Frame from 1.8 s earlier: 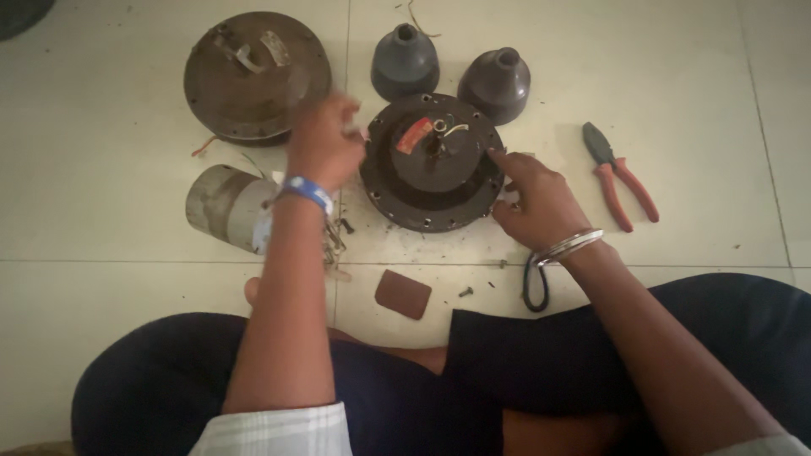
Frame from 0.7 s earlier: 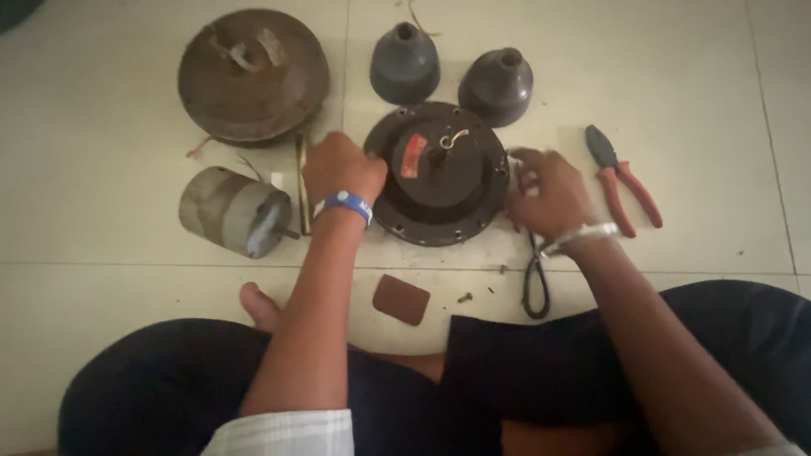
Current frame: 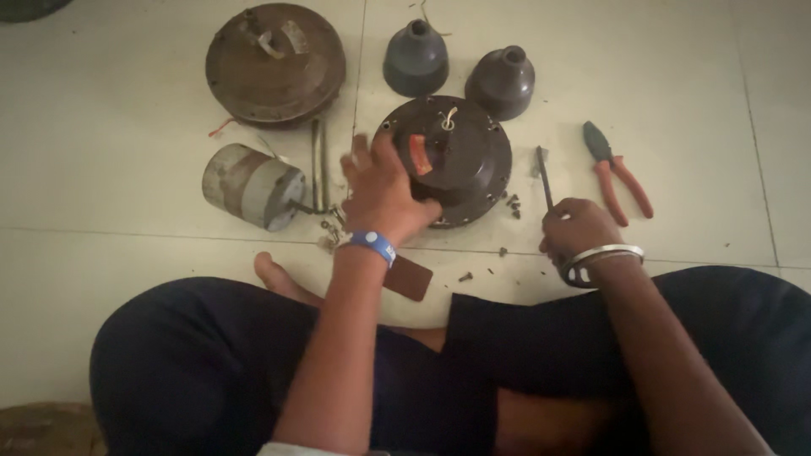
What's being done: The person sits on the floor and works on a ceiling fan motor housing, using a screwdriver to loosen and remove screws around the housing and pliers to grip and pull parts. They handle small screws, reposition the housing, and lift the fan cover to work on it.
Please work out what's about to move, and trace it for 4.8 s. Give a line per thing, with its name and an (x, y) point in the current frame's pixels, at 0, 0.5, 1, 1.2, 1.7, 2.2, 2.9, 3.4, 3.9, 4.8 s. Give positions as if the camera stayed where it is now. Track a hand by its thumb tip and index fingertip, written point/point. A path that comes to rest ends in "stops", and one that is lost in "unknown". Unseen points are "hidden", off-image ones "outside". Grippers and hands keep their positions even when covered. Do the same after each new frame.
dark brown fan motor housing with red label: (442, 161) (441, 160) (442, 158) (443, 157) (449, 150) stops
screwdriver with black loop handle: (554, 222) (553, 248) (519, 270) (533, 278) (543, 261) (533, 235) (518, 247) (510, 233) (503, 234) (502, 229)
left hand: (432, 211)/(383, 135) (442, 234)/(422, 123) (445, 223)/(421, 120) (447, 219)/(420, 117) (448, 205)/(426, 119) (444, 195)/(422, 122) (444, 197)/(425, 124) (453, 210)/(422, 104) (478, 203)/(401, 181) (478, 198)/(416, 173)
right hand: (543, 224)/(545, 226) (554, 278)/(539, 260) (529, 304)/(519, 266) (541, 312)/(533, 279) (551, 290)/(547, 259) (541, 256)/(539, 238) (517, 253)/(505, 226) (507, 240)/(496, 210) stops

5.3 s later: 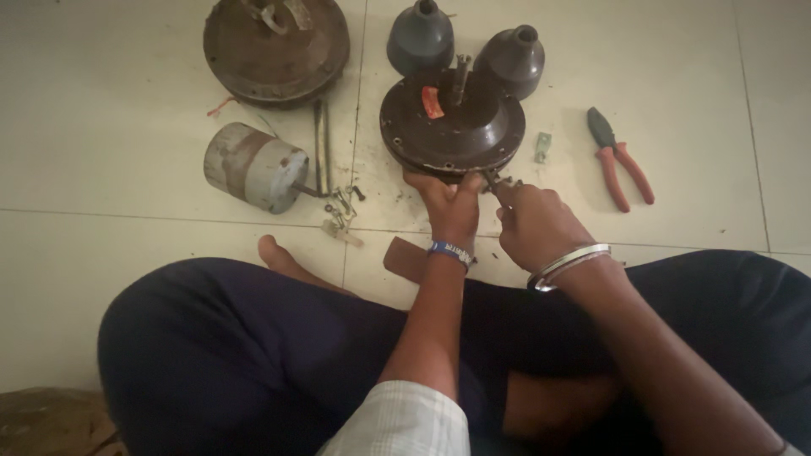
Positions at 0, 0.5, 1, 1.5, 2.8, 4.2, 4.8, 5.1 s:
dark brown fan motor housing with red label: (452, 124) (454, 122) (454, 126) (454, 136) (454, 145) stops
screwdriver with black loop handle: (511, 212) (517, 205) (510, 210) (508, 222) (519, 226) (521, 211) (532, 194) (530, 206)
dark brown cone-shaped fan canopy: (511, 61) (511, 61) (511, 61) (528, 60) (519, 61) stops
left hand: (478, 172)/(413, 146) (485, 166)/(420, 142) (430, 156)/(373, 148) (531, 26)/(508, 40) (505, 151)/(475, 93) (484, 94)/(474, 85) (475, 87)/(469, 73) (485, 96)/(476, 75)
right hand: (503, 212)/(497, 204) (509, 204)/(499, 191) (512, 217)/(497, 194) (508, 228)/(493, 200) (520, 228)/(505, 205) (514, 206)/(504, 183) (534, 195)/(519, 185) (531, 201)/(515, 188)

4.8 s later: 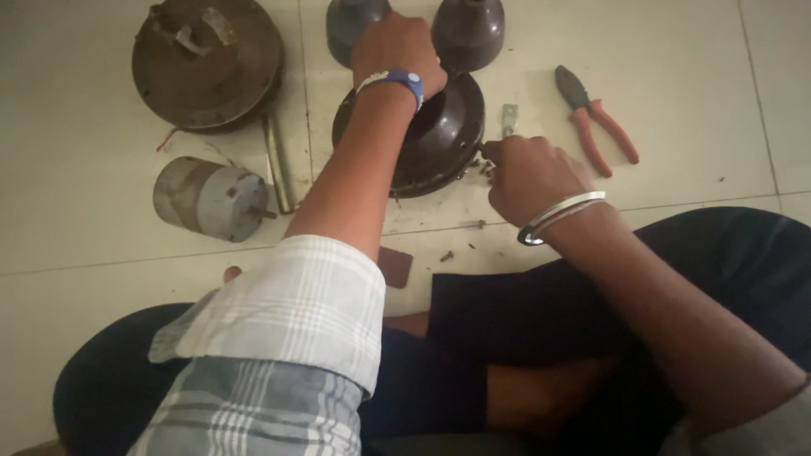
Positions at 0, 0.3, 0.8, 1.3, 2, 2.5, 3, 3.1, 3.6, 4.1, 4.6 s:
screwdriver with black loop handle: (502, 177) (502, 190) (496, 196) (492, 200) (485, 197) (478, 198) (477, 194) (478, 193) (487, 193) (501, 199) (518, 193)
left hand: (429, 66)/(421, 52) (441, 75)/(428, 53) (390, 177)/(354, 174) (462, 172)/(428, 158) (457, 179)/(421, 165) (447, 167)/(410, 160) (452, 171)/(402, 172) (449, 167)/(409, 162) (460, 182)/(409, 177) (416, 113)/(397, 68) (419, 109)/(401, 99)
right hand: (503, 178)/(488, 168) (501, 185)/(486, 172) (488, 191)/(480, 167) (487, 188)/(477, 163) (473, 191)/(470, 183) (471, 190)/(462, 193) (469, 192)/(461, 179) (471, 194)/(463, 177) (481, 193)/(471, 172) (492, 192)/(484, 176) (527, 201)/(524, 201)

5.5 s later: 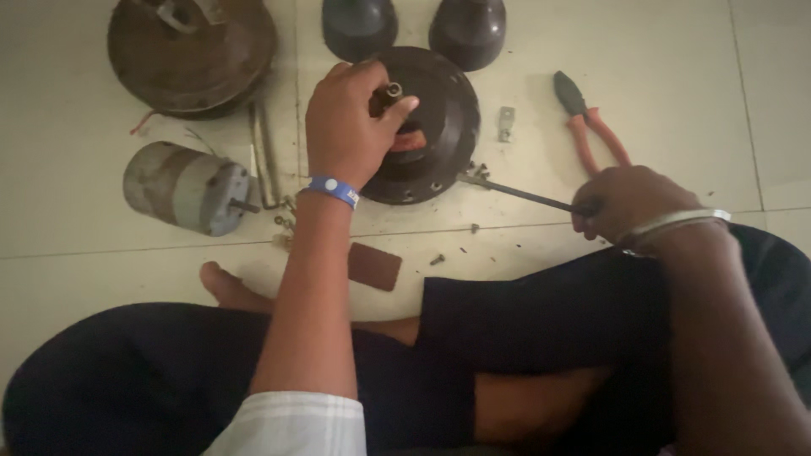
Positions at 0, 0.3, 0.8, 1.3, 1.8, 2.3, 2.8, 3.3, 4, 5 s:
screwdriver with black loop handle: (558, 205) (567, 202) (560, 200) (556, 199) (557, 176) (561, 165) (562, 169) (552, 176) (546, 164) (540, 157)
left hand: (413, 102)/(388, 99) (414, 98)/(384, 96) (410, 100)/(382, 90) (410, 112)/(353, 61) (409, 108)/(341, 63) (409, 106)/(338, 63) (408, 100)/(340, 65) (413, 101)/(342, 61) (404, 88)/(351, 65) (400, 87)/(336, 62)
right hand: (586, 220)/(582, 231) (604, 217)/(592, 225) (588, 221)/(569, 220) (579, 216)/(558, 213) (584, 196)/(558, 187) (595, 187)/(570, 179) (589, 176)/(550, 176) (553, 184)/(535, 176) (541, 174)/(528, 171) (567, 171)/(542, 165)

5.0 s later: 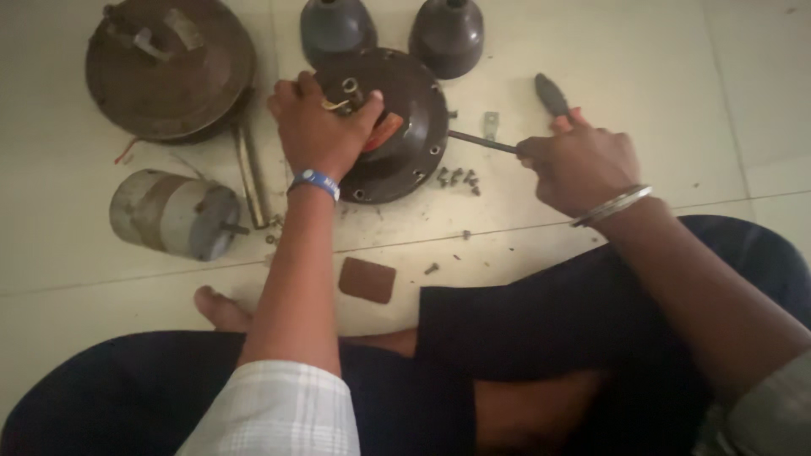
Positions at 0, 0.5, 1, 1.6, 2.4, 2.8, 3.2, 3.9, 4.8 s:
dark brown fan motor housing with red label: (375, 125) (378, 124) (383, 131) (391, 131) (386, 133) (386, 132) (379, 136) stops
screwdriver with black loop handle: (523, 152) (518, 159) (484, 176) (487, 179) (486, 180) (487, 184) (482, 218) (473, 232) (460, 229)
left hand: (380, 93)/(315, 72) (380, 94)/(315, 74) (390, 100)/(328, 73) (403, 73)/(353, 19) (440, 120)/(413, 68) (416, 73)/(391, 36) (444, 193)/(444, 196) (433, 193)/(421, 186) (428, 189)/(419, 172)
right hand: (550, 164)/(526, 160) (517, 160)/(498, 159) (477, 169)/(459, 164) (466, 179)/(454, 182) (444, 147)/(461, 180) (449, 152)/(464, 193) (449, 176)/(454, 212) (455, 212)/(445, 220) (445, 215)/(438, 222)

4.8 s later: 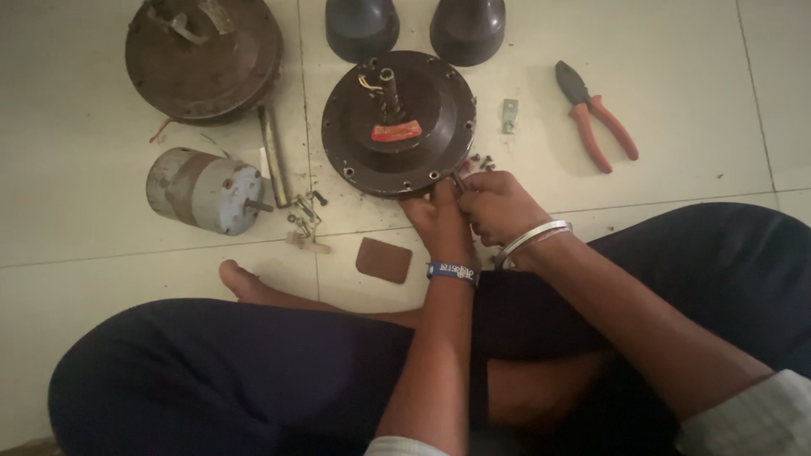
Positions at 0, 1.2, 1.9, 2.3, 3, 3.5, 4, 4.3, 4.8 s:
screwdriver with black loop handle: (476, 215) (470, 219) (471, 216) (469, 218) (464, 212) (460, 210) (464, 210) (464, 209) (478, 210)
left hand: (447, 175)/(438, 160) (437, 195)/(443, 190) (443, 192)/(431, 188) (446, 177)/(437, 168) (443, 165)/(422, 160) (441, 175)/(404, 165) (439, 177)/(413, 168) stops
right hand: (462, 201)/(454, 208) (457, 205)/(451, 193) (456, 208)/(454, 201) (447, 199)/(445, 213) (449, 204)/(447, 204) (448, 202)/(459, 209) (453, 191)/(464, 209) (452, 188)/(474, 207) (456, 185)/(473, 195)

